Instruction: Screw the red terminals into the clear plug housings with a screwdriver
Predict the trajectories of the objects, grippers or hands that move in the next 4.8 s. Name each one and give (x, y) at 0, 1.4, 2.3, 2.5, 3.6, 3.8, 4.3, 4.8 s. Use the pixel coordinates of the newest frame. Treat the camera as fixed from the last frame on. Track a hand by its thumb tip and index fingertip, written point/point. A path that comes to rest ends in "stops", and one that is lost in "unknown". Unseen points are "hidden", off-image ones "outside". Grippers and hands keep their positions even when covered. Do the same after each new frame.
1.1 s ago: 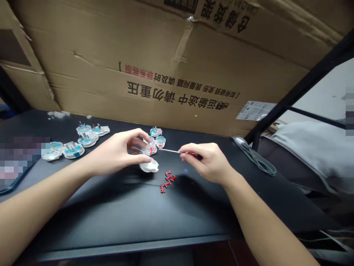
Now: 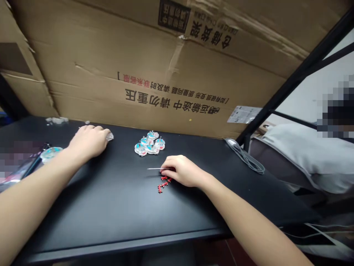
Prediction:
red-handled screwdriver: (161, 169) (186, 161) (187, 161) (186, 162) (194, 152) (178, 149) (171, 155) (171, 154)
clear plug housing with white cover: (109, 136) (164, 163) (158, 163) (157, 164) (159, 161) (156, 157) (157, 159) (156, 156)
small red terminal: (163, 174) (166, 163) (165, 163) (164, 162) (162, 157) (156, 154) stops
left hand: (110, 140)/(111, 136) (168, 176)/(169, 161) (165, 174)/(168, 161) (165, 174)/(167, 161) (166, 169)/(168, 156) (163, 163)/(164, 152) stops
right hand: (163, 172)/(162, 175) (167, 160)/(165, 164) (167, 159)/(166, 164) (167, 160)/(166, 163) (183, 152)/(182, 157) (180, 151)/(181, 162) (172, 155)/(170, 163) (173, 156)/(168, 154)

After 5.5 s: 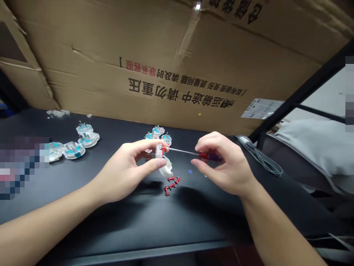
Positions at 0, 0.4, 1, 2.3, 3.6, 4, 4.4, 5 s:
red-handled screwdriver: (198, 154) (199, 150) (199, 151) (182, 158) (184, 205) (185, 204) (186, 204) (182, 175)
clear plug housing with white cover: (163, 158) (160, 153) (158, 153) (161, 155) (173, 194) (175, 190) (175, 190) (170, 178)
small red terminal: (164, 150) (160, 144) (159, 143) (165, 153) (175, 176) (176, 175) (176, 175) (173, 168)
left hand: (169, 159)/(170, 147) (166, 155)/(169, 143) (162, 151)/(167, 138) (162, 164)/(171, 148) (179, 190)/(190, 181) (179, 188)/(189, 176) (179, 188)/(190, 177) (178, 176)/(186, 162)
right hand: (194, 159)/(196, 155) (195, 154)/(203, 147) (195, 156)/(199, 150) (184, 160)/(180, 165) (179, 182)/(177, 180) (181, 179)/(175, 181) (180, 177)/(175, 182) (177, 173)/(175, 168)

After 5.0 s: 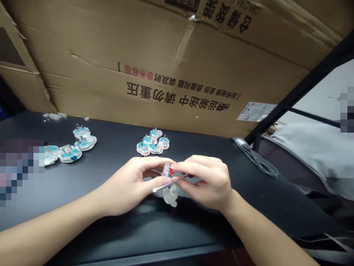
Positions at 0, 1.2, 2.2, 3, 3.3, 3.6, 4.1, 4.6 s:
red-handled screwdriver: (180, 179) (191, 161) (193, 159) (193, 159) (196, 160) (192, 163) (196, 163) (203, 165)
clear plug housing with white cover: (168, 181) (159, 159) (160, 163) (163, 174) (164, 177) (163, 175) (161, 175) (160, 173)
small red terminal: (171, 171) (158, 153) (157, 155) (160, 157) (161, 160) (161, 161) (162, 162) (162, 164)
left hand: (175, 179)/(184, 166) (161, 159)/(162, 149) (166, 166)/(164, 154) (168, 167)/(166, 163) (169, 170)/(166, 169) (169, 170)/(166, 170) (168, 173)/(165, 172) (169, 176)/(166, 175)
right hand: (175, 176)/(173, 171) (185, 163)/(186, 161) (190, 163)/(190, 161) (199, 160)/(191, 159) (203, 159)/(194, 162) (197, 164)/(190, 167) (198, 166)/(195, 165) (199, 168)/(207, 164)

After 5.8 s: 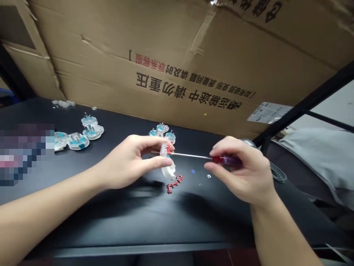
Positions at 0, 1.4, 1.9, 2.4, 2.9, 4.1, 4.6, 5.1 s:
red-handled screwdriver: (212, 158) (186, 150) (174, 170) (173, 172) (174, 175) (210, 149) (199, 148) (202, 149)
clear plug housing with white cover: (167, 159) (147, 154) (157, 148) stops
clear plug housing with white cover: (93, 132) (93, 132) (93, 132) (109, 132) (145, 143) (192, 157) (185, 155) (189, 158)
small red terminal: hidden (174, 177) (174, 176) (174, 175) (179, 171) (189, 154) stops
left hand: (174, 162)/(175, 158) (150, 164)/(158, 148) (145, 141)/(151, 132) (113, 134)/(114, 132) (148, 149)/(149, 145) (184, 168)/(190, 148) (182, 167)/(189, 150) (187, 168)/(192, 154)
right hand: (206, 161)/(208, 160) (189, 153)/(181, 156) (174, 176)/(173, 179) (175, 175)/(174, 176) (178, 169)/(176, 173) (186, 152)/(189, 155) (184, 152)/(184, 160) (186, 145)/(186, 158)

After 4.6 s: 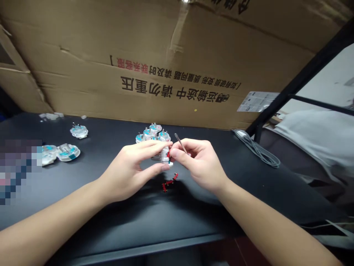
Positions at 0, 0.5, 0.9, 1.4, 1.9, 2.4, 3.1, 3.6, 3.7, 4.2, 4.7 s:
red-handled screwdriver: (183, 146) (187, 147) (188, 133) (180, 144) (184, 144) (196, 140) (195, 143) (184, 143) (180, 143) (175, 179) (178, 192)
clear plug housing with white cover: (164, 155) (167, 158) (166, 154) (164, 155) (154, 147) (151, 145) (151, 147) (148, 147) (151, 154) (160, 176) (164, 183)
small red terminal: (169, 154) (172, 154) (166, 148) (161, 145) (160, 144) (157, 141) (155, 142) (155, 141) (159, 145) (169, 155) (168, 160)
left hand: (170, 166)/(176, 149) (174, 167)/(179, 152) (172, 160)/(174, 144) (164, 154)/(169, 142) (161, 155)/(165, 143) (157, 150)/(162, 142) (157, 151)/(162, 143) (156, 150)/(162, 142) (159, 149)/(165, 145) (172, 156)/(175, 167) (172, 169)/(180, 173)
right hand: (168, 151)/(170, 159) (171, 145)/(173, 157) (189, 137)/(187, 152) (181, 143)/(179, 154) (182, 146)/(180, 145) (194, 145)/(198, 136) (195, 141)/(203, 130) (183, 146)/(181, 146) (183, 145)/(180, 146) (177, 158)/(167, 161) (174, 169)/(167, 169)

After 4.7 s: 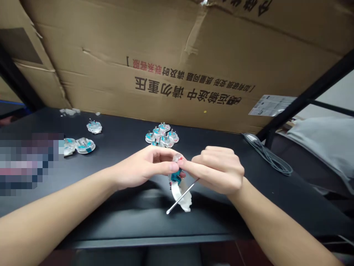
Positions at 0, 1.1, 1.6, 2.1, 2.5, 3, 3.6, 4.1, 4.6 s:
red-handled screwdriver: (188, 190) (193, 192) (193, 187) (198, 193) (199, 197) (199, 190) (199, 192) (210, 188) (205, 197)
clear plug housing with white cover: (179, 180) (179, 183) (178, 178) (178, 180) (178, 183) (176, 181) (178, 177) (182, 183) (182, 188)
small red terminal: (181, 159) (179, 161) (177, 160) (179, 162) (179, 165) (179, 163) (178, 161) (185, 163) (184, 167)
left hand: (185, 168)/(191, 172) (185, 171)/(182, 169) (180, 170)/(180, 166) (181, 176)/(181, 168) (182, 182)/(183, 170) (183, 183)/(177, 167) (181, 180)/(180, 167) (184, 187)/(188, 173) (187, 180)/(189, 174)
right hand: (185, 168)/(179, 167) (183, 165)/(178, 167) (182, 161)/(178, 164) (182, 165)/(179, 168) (183, 167)/(179, 170) (182, 165)/(180, 167) (182, 165)/(179, 168) (188, 162)/(187, 165) (187, 167)/(184, 169)

